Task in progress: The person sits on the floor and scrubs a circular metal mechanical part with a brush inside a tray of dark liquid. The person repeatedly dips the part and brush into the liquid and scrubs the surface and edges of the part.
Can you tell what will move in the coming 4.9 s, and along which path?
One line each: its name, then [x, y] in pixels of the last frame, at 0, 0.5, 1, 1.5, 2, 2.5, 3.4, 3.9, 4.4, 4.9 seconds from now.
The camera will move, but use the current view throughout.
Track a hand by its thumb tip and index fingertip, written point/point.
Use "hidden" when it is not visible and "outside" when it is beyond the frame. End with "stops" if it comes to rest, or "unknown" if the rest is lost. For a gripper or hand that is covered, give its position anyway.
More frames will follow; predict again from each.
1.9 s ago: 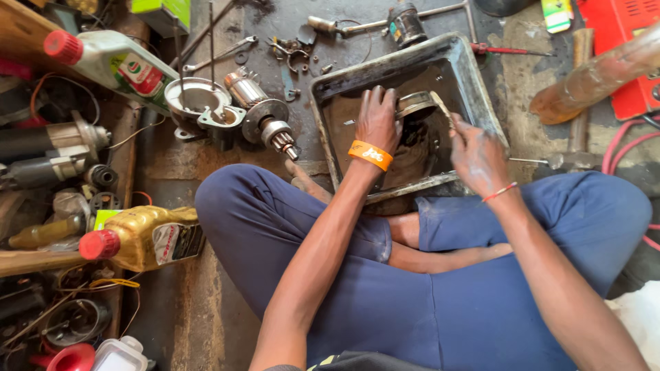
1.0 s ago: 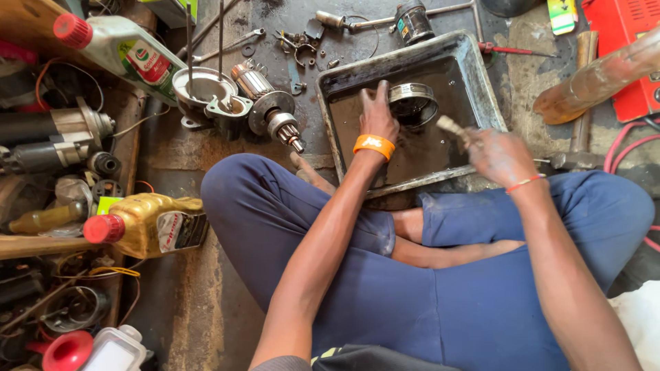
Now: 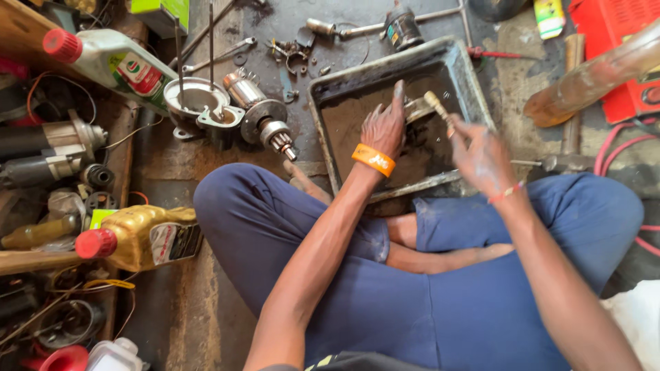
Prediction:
small cream-colored brush: [442, 112] [425, 116] [431, 117] [443, 111] [438, 113] [431, 124] [454, 114] [452, 109] [461, 125] [437, 148]
left hand: [394, 119]/[397, 78] [394, 123]/[388, 75] [394, 128]/[393, 101] [395, 124]/[388, 96] [402, 129]/[402, 115] [403, 131]/[401, 111] [404, 125]/[402, 102] [401, 131]/[401, 112] [403, 125]/[395, 102] [396, 126]/[396, 100]
right hand: [450, 132]/[450, 119] [437, 139]/[436, 124] [439, 129]/[438, 124] [450, 134]/[450, 124] [448, 135]/[446, 126] [451, 136]/[446, 126] [457, 133]/[457, 120] [457, 133]/[456, 128] [469, 140]/[467, 132] [453, 156]/[449, 148]

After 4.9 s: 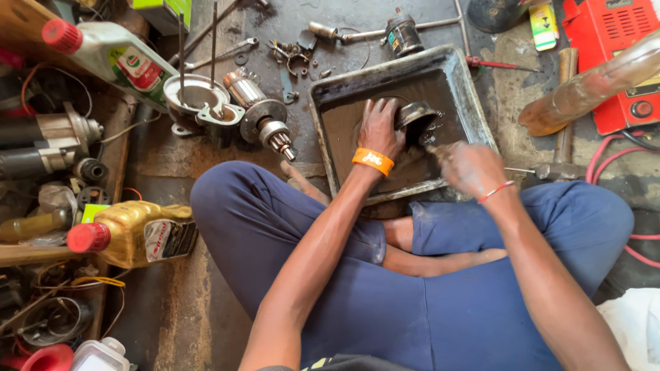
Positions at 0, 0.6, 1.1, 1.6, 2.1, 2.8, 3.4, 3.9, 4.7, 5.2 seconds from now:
circular metal motor part: [417, 120] [424, 119] [429, 118] [421, 117] [409, 141] [409, 119] [420, 117] stops
small cream-colored brush: [437, 153] [450, 115] [456, 116] [455, 121] [441, 137] [429, 138] [446, 118] [447, 120] [447, 121] [463, 128]
left hand: [398, 129]/[399, 104] [401, 128]/[406, 107] [401, 129]/[406, 107] [394, 124]/[400, 93] [389, 133]/[404, 119] [409, 135]/[396, 106] [424, 134]/[408, 107] [425, 138]/[412, 109] [421, 135]/[404, 109] [418, 135]/[401, 110]
right hand: [453, 160]/[449, 153] [455, 130]/[454, 121] [460, 134]/[456, 127] [462, 134]/[459, 127] [451, 149]/[450, 140] [447, 147]/[448, 143] [453, 145]/[450, 137] [451, 147]/[451, 129] [453, 145]/[454, 127] [470, 149]/[468, 142]

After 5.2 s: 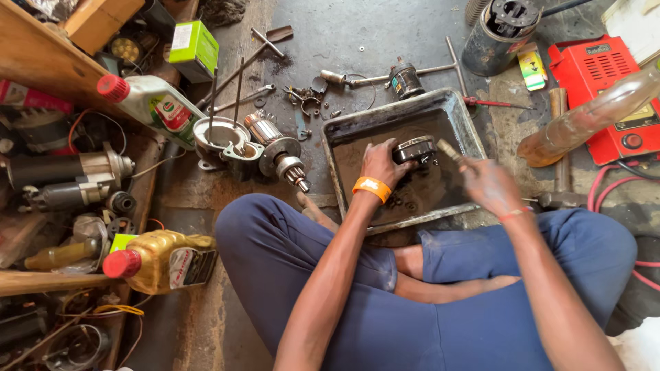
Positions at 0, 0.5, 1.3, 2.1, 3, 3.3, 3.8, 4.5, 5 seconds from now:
circular metal motor part: [415, 151] [413, 142] [420, 143] [420, 146] [404, 158] [398, 151] [402, 160] [402, 155] [399, 159]
small cream-colored brush: [454, 156] [438, 144] [416, 158] [443, 140] [424, 151] [423, 157] [423, 155] [413, 142] [429, 154]
left hand: [413, 162]/[396, 141] [416, 157]/[397, 147] [411, 156]/[397, 133] [414, 160]/[405, 138] [404, 157]/[379, 142] [394, 146]/[370, 137] [397, 153]/[375, 142] [398, 150]/[378, 139] [395, 154]/[369, 140]
right hand: [461, 174]/[459, 168] [442, 169]/[439, 164] [429, 172]/[427, 159] [438, 166]/[439, 156] [436, 166]/[431, 149] [438, 173]/[430, 160] [428, 170]/[423, 155] [425, 169]/[418, 151] [443, 172]/[435, 157]

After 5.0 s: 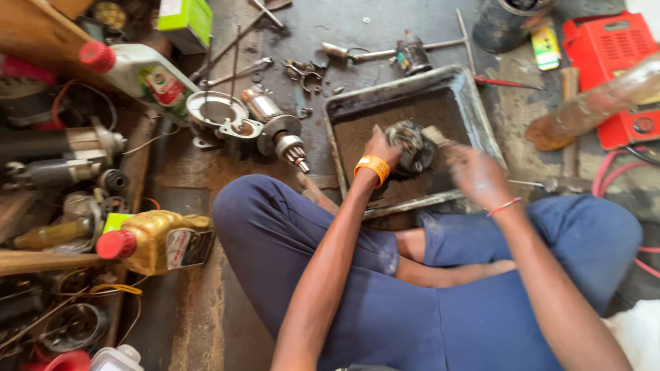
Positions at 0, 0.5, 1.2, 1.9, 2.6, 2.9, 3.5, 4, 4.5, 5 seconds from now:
circular metal motor part: [409, 146] [414, 166] [403, 165] [405, 162] [403, 153] [403, 151] [406, 158] [394, 145] stops
small cream-colored brush: [442, 142] [433, 148] [420, 157] [441, 149] [424, 145] [423, 141] [442, 150] [427, 149] [417, 144] [406, 178]
left hand: [406, 140]/[378, 125] [410, 144]/[399, 144] [397, 136]/[386, 138] [408, 151]/[388, 156] [402, 141]/[379, 149] [401, 140]/[379, 145] [404, 144]/[384, 147] [391, 134]/[376, 140] [391, 133]/[374, 142] [389, 132]/[381, 147]
right hand: [457, 162]/[448, 145] [448, 163]/[441, 148] [433, 167]/[425, 150] [447, 162]/[442, 149] [437, 169]/[432, 156] [438, 169]/[434, 158] [451, 162]/[444, 151] [444, 167]/[434, 151] [432, 171]/[426, 158] [418, 188]/[409, 177]

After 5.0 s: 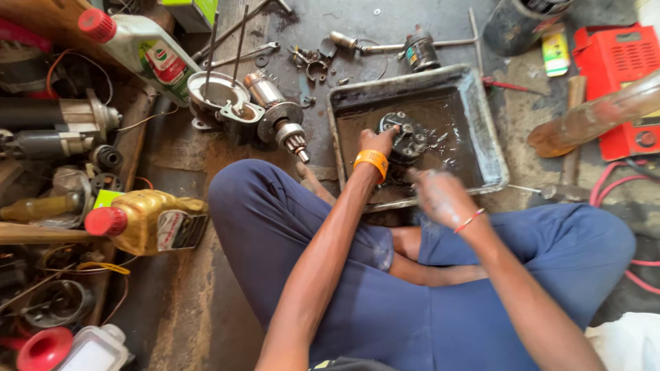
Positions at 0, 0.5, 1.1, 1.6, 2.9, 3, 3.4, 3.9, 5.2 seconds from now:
circular metal motor part: [404, 136] [399, 147] [411, 138] [406, 142] [405, 153] [407, 148] [407, 143] [410, 145] [405, 138]
small cream-colored brush: [410, 173] [444, 153] [433, 143] [430, 151] [450, 141] [443, 151] [428, 151] [438, 146] [426, 144]
left hand: [396, 125]/[386, 139] [407, 134]/[379, 132] [400, 117]/[388, 126] [405, 121]/[387, 135] [401, 132]/[388, 137] [398, 131]/[387, 128] [397, 124]/[393, 131] [396, 126]/[392, 133] [392, 116]/[385, 131]
right hand: [422, 183]/[414, 172] [457, 169]/[453, 154] [448, 161]/[442, 142] [444, 168]/[440, 156] [460, 161]/[458, 151] [454, 163]/[451, 149] [440, 167]/[436, 160] [445, 176]/[441, 165] [443, 156]/[440, 142]

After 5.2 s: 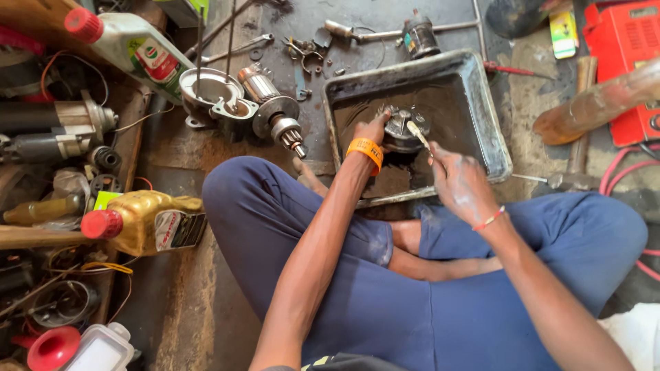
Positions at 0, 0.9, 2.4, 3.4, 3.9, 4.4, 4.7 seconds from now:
circular metal motor part: [404, 131] [425, 135] [431, 125] stops
small cream-colored brush: [422, 139] [449, 120] [457, 120] [451, 118] [436, 136] [455, 119] [451, 122]
left hand: [389, 108]/[383, 124] [421, 130]/[428, 123] [428, 154]/[415, 131] [414, 147]/[403, 126] [425, 139]/[414, 117] [422, 142]/[414, 115] [427, 142]/[415, 126]
right hand: [441, 151]/[437, 135] [461, 145]/[458, 129] [459, 140]/[462, 127] [455, 139]/[458, 127] [457, 142]/[456, 130] [458, 138]/[461, 128] [453, 147]/[451, 139]

